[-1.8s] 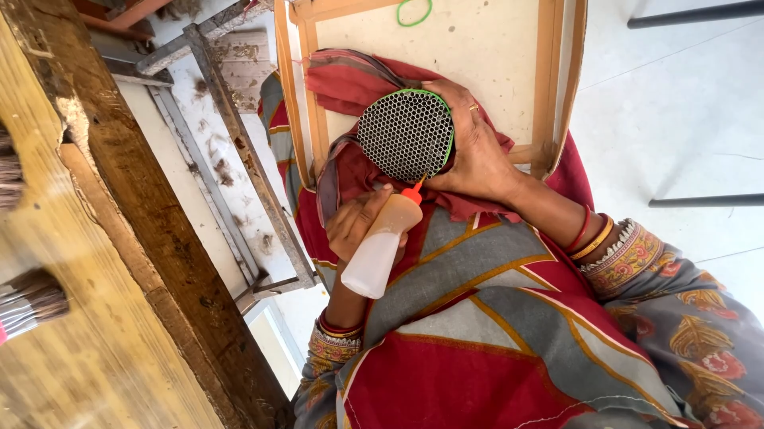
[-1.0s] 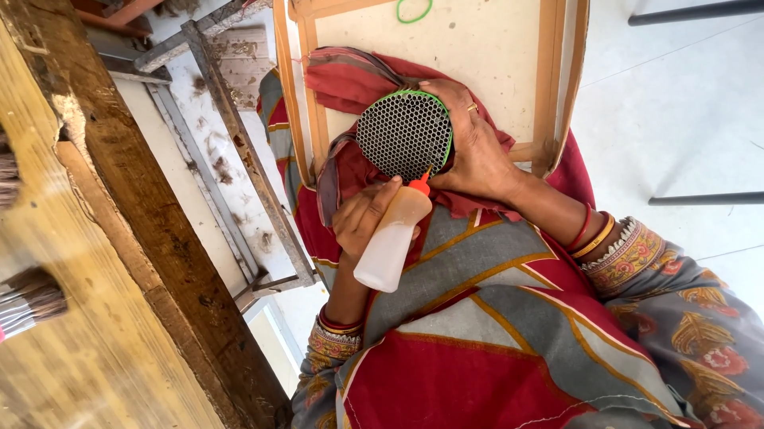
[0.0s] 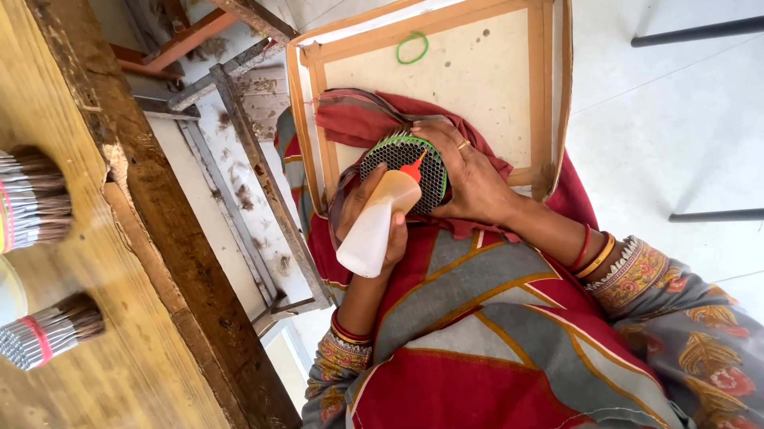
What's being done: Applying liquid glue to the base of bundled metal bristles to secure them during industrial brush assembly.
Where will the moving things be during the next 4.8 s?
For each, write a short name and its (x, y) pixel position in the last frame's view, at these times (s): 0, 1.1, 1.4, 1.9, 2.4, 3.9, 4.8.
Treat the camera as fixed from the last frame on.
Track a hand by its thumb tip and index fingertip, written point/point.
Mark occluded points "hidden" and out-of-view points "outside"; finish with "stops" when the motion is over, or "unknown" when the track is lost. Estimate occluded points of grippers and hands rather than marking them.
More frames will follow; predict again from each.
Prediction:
translucent glue bottle with red nozzle: (380, 220) (383, 226) (383, 230) (384, 230) (383, 232) (379, 242) (377, 249)
left hand: (402, 207)/(386, 176) (404, 214)/(390, 187) (405, 218)/(389, 186) (408, 218)/(394, 189) (404, 218)/(390, 190) (402, 226)/(385, 199) (399, 235)/(388, 214)

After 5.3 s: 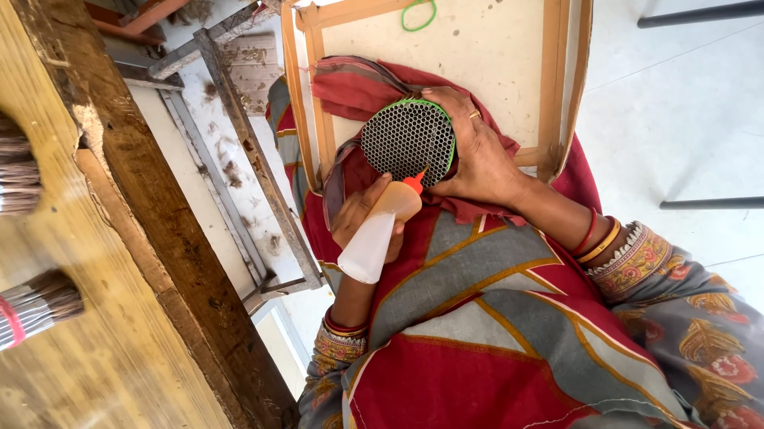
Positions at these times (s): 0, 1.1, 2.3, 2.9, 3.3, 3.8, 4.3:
translucent glue bottle with red nozzle: (380, 230) (377, 233) (372, 246) (379, 244) (389, 229) (397, 219) (392, 195)
left hand: (404, 216)/(388, 183) (399, 221)/(383, 187) (397, 237)/(380, 193) (404, 230)/(381, 189) (417, 219)/(393, 171) (427, 207)/(400, 164) (418, 179)/(390, 142)

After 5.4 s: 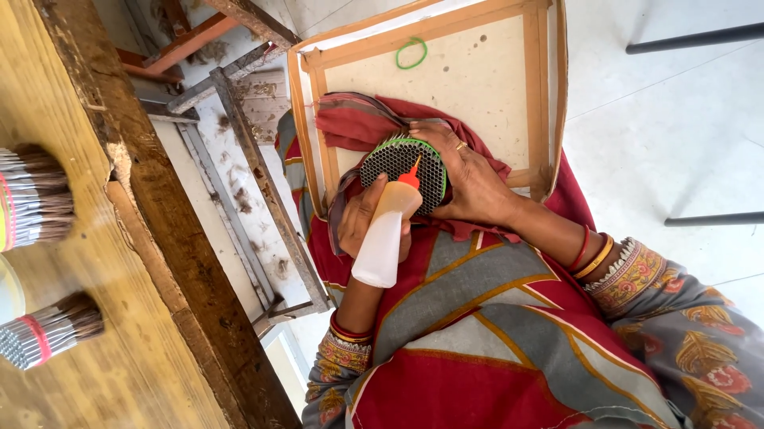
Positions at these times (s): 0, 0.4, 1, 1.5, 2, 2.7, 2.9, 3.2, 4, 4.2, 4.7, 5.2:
translucent glue bottle with red nozzle: (387, 230) (387, 230) (388, 236) (387, 237) (386, 239) (382, 246) (385, 244) (382, 250) (384, 253) (384, 254) (383, 257) (381, 260)
left hand: (407, 216)/(387, 183) (406, 214)/(387, 184) (408, 218)/(381, 183) (407, 220)/(385, 189) (407, 223)/(384, 190) (401, 230)/(380, 194) (405, 228)/(384, 198) (404, 232)/(383, 199) (407, 236)/(379, 201) stops

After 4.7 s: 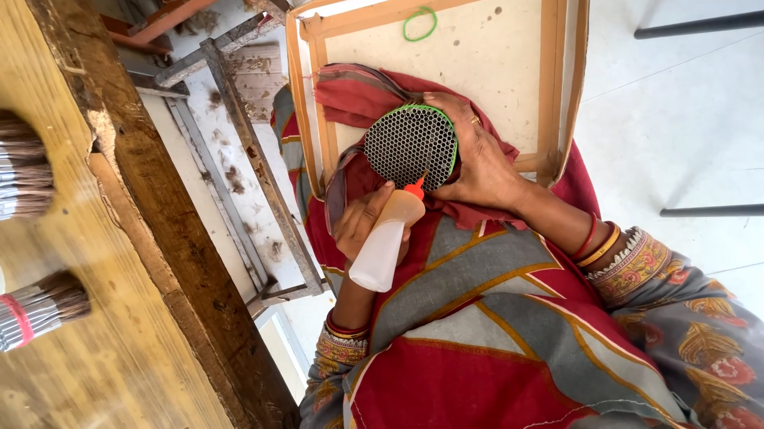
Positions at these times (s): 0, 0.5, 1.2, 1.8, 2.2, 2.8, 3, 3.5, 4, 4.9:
translucent glue bottle with red nozzle: (387, 237) (385, 240) (383, 242) (383, 247) (384, 249) (388, 243) (364, 214) (380, 187) (387, 191) (388, 199)
left hand: (412, 219)/(386, 184) (410, 221)/(384, 184) (407, 223)/(382, 188) (408, 229)/(381, 194) (406, 230)/(382, 195) (414, 224)/(387, 188) (385, 204)/(371, 162) (403, 173)/(381, 136) (411, 176)/(392, 148) (412, 184)/(387, 146)

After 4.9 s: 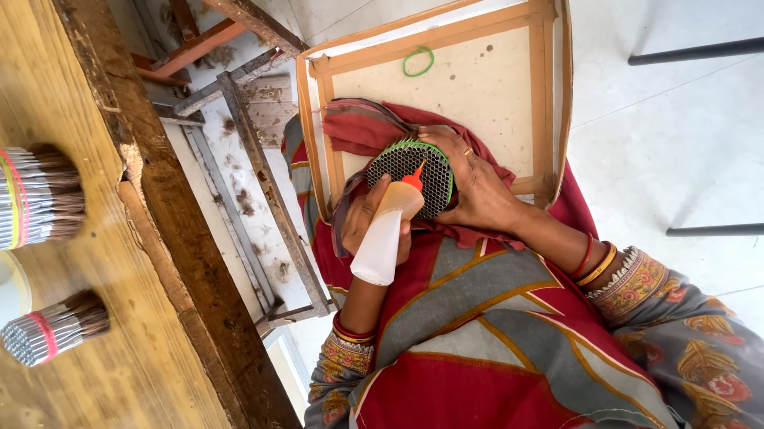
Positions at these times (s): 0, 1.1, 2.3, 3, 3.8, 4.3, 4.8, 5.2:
translucent glue bottle with red nozzle: (387, 230) (388, 235) (384, 248) (387, 247) (386, 255) (383, 255) (383, 258) (384, 264)
left hand: (408, 216)/(385, 180) (408, 219)/(387, 187) (406, 233)/(387, 199) (406, 231)/(383, 200) (406, 238)/(384, 207) (404, 241)/(389, 212) (403, 240)/(384, 209) (405, 245)/(381, 212)

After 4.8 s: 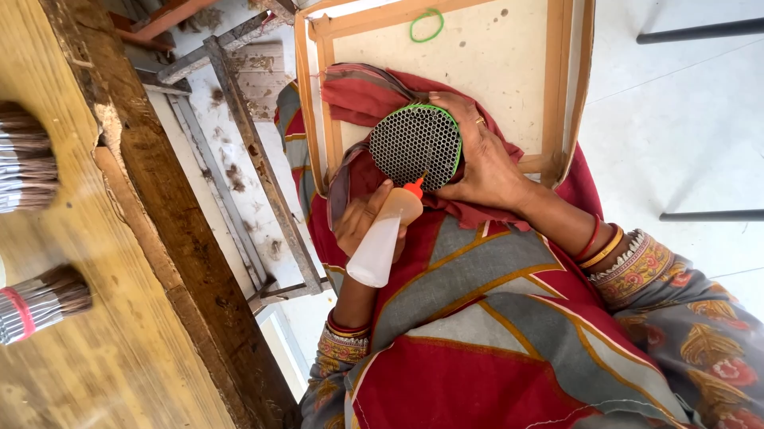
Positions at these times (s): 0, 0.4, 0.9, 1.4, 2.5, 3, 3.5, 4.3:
translucent glue bottle with red nozzle: (384, 235) (385, 241) (382, 243) (382, 244) (393, 242) (288, 156) (282, 192) (292, 147)
bundle of metal brush ferrules with green band: (415, 147) (414, 147) (414, 147) (415, 147) (414, 148) (409, 172) (385, 187) (385, 187)
red rag with grey striped border: (387, 125) (387, 125) (387, 125) (387, 125) (387, 125) (387, 125) (421, 187) (417, 166)
left hand: (406, 217)/(387, 184) (409, 222)/(385, 186) (409, 225)/(387, 189) (405, 228)/(384, 192) (421, 227)/(392, 189) (283, 154)/(313, 135) (277, 189)/(301, 169) (296, 135)/(312, 114)
right hand: (432, 193)/(435, 98) (431, 192)/(434, 96) (427, 190)/(433, 96) (426, 189)/(434, 95) (432, 190)/(432, 95) (429, 215)/(419, 119) (371, 143)/(368, 132) (353, 105)/(350, 99)

